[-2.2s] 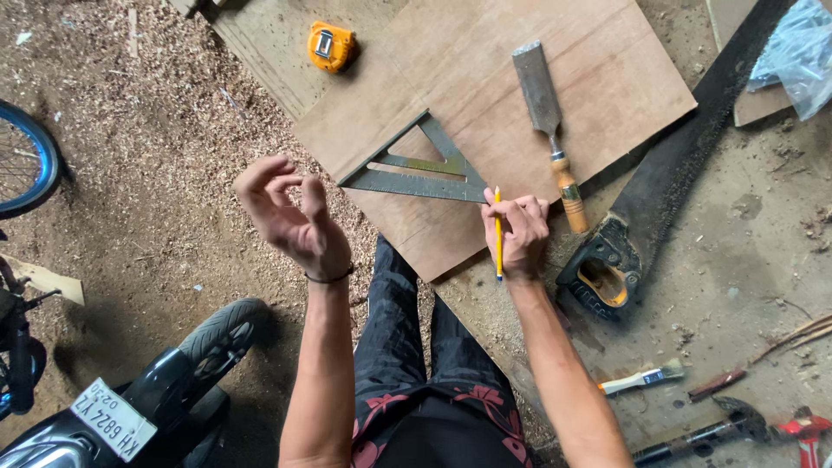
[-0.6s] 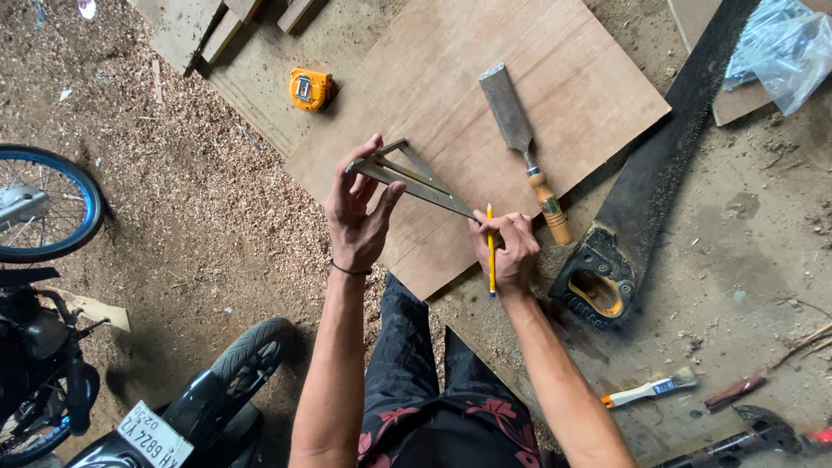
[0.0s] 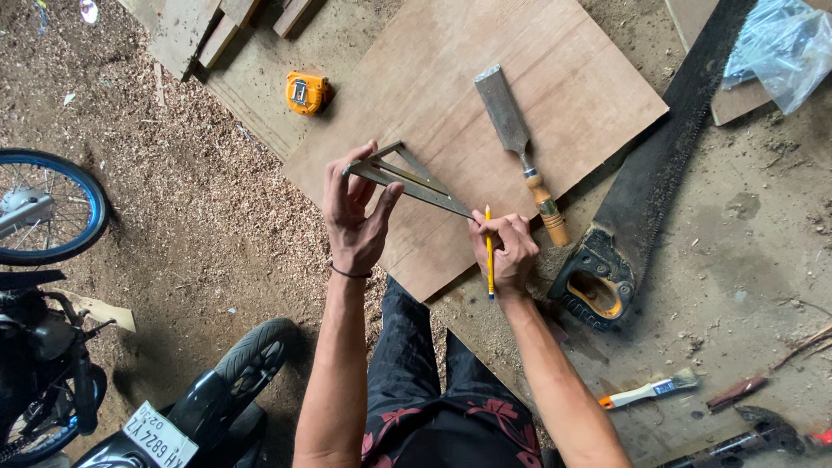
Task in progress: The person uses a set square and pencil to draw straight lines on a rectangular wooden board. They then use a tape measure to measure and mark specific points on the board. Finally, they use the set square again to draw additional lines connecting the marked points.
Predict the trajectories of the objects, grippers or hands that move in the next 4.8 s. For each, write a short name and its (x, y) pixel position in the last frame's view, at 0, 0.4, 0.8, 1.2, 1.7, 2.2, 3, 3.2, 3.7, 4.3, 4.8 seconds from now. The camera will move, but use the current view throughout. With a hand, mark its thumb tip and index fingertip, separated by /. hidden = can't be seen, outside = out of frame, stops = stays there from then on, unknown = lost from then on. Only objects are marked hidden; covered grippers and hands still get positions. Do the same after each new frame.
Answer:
yellow pencil: (490, 252) (489, 252) (490, 252) (489, 253) (501, 224) (446, 154) (441, 157) stops
right hand: (470, 219)/(480, 226) (471, 219)/(482, 226) (471, 219)/(482, 228) (472, 218)/(481, 227) (487, 213)/(470, 192) (420, 146)/(427, 148) (417, 154)/(420, 147) stops

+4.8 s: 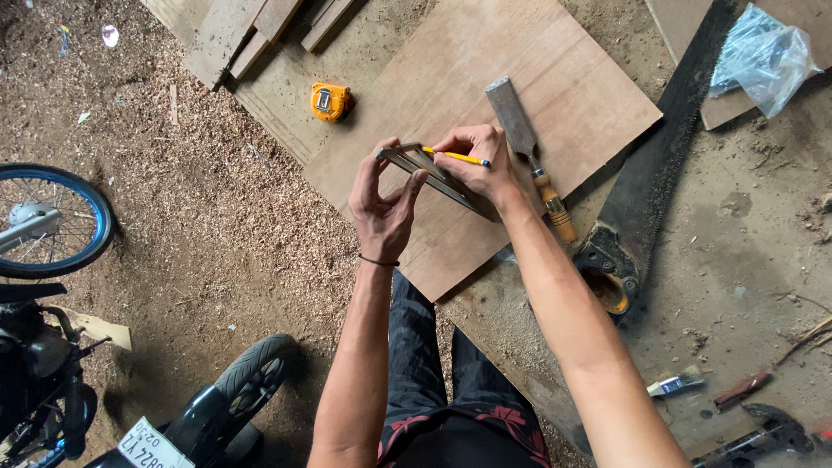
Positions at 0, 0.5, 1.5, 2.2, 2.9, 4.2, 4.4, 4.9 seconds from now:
metal triangular set square: (432, 175) (430, 179) (417, 197) (396, 252) (396, 291) (454, 331) (500, 357) (625, 413)
yellow pencil: (456, 156) (476, 173) (541, 235) (489, 284) (480, 315) (489, 362) (522, 394) (608, 441)
left hand: (428, 173)/(395, 137) (429, 173)/(395, 138) (391, 187)/(369, 156) (374, 221)/(370, 192) (381, 239)/(392, 223) (451, 278)/(464, 257) (482, 295)/(497, 275) (564, 339)/(577, 320)
right hand: (435, 155)/(437, 147) (455, 173)/(457, 164) (520, 210)/(514, 212) (455, 265)/(473, 261) (458, 290)/(477, 288) (474, 322)/(485, 331) (508, 344)/(519, 356) (593, 390)/(603, 403)

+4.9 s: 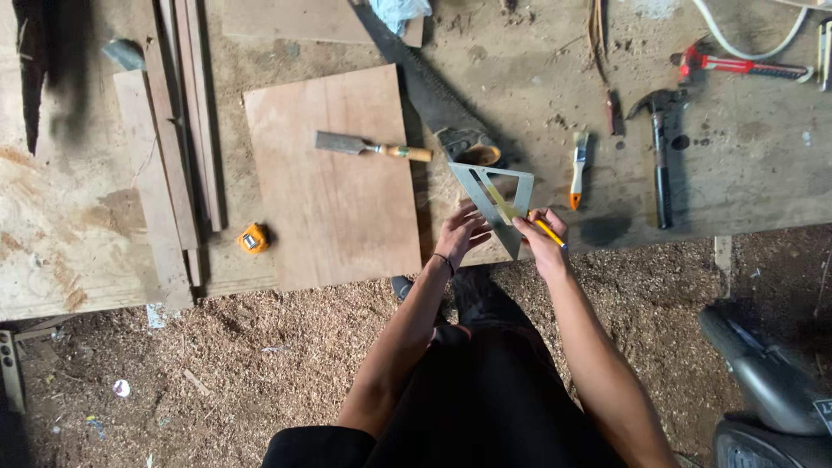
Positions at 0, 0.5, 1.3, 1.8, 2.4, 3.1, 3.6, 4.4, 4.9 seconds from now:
metal triangular set square: (499, 198) (546, 142) (550, 128) (537, 127) (536, 147) stops
yellow pencil: (546, 230) (585, 185) (571, 147) (526, 134) (502, 140) stops
wooden-handled chisel: (373, 147) (373, 147) (373, 147) (373, 147) (373, 147) (368, 149) (381, 140) (448, 114) (441, 129)
hand saw with black and orange handle: (430, 99) (430, 99) (430, 99) (430, 99) (427, 94) (436, 102) (459, 109) (472, 80) (388, 115)
left hand: (478, 219)/(478, 205) (541, 195)/(535, 186) (531, 167)/(527, 160) (371, 221)/(367, 216) (410, 206)/(399, 199) (416, 148)/(410, 168) (427, 155)/(421, 166) (466, 160)/(455, 163) (343, 252)/(319, 265)
right hand: (516, 221)/(528, 220) (558, 172)/(569, 173) (576, 153)/(568, 128) (530, 139)/(522, 107) (471, 182)/(461, 160) (475, 185)/(471, 173) (508, 180)/(505, 170) (518, 163)/(517, 156) (437, 186)/(435, 179)

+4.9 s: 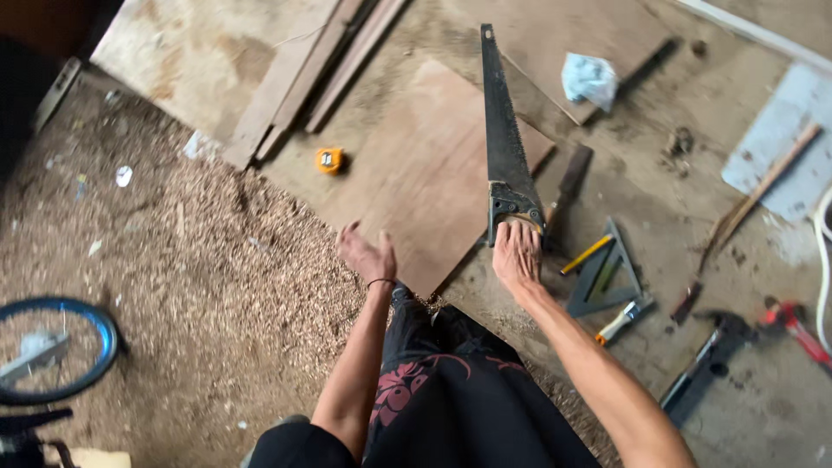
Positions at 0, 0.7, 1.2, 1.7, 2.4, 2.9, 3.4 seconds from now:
hand saw with black and orange handle: (504, 149) (417, 177) (396, 175) (330, 209) (290, 179) (334, 144) (272, 122)
rectangular plywood board: (432, 175) (418, 182) (403, 165) (326, 201) (278, 190) (326, 145) (260, 129)
left hand: (387, 231)/(361, 226) (330, 245)/(362, 238) (295, 247)/(331, 232) (260, 314)/(281, 278) (255, 335)/(273, 291) (203, 246)/(149, 232) (166, 190)/(96, 180)
right hand: (502, 239)/(505, 233) (399, 273)/(411, 255) (367, 284)/(384, 267) (350, 314)/(354, 278) (346, 210)/(341, 218) (382, 181)/(374, 184) (304, 164)/(299, 159)

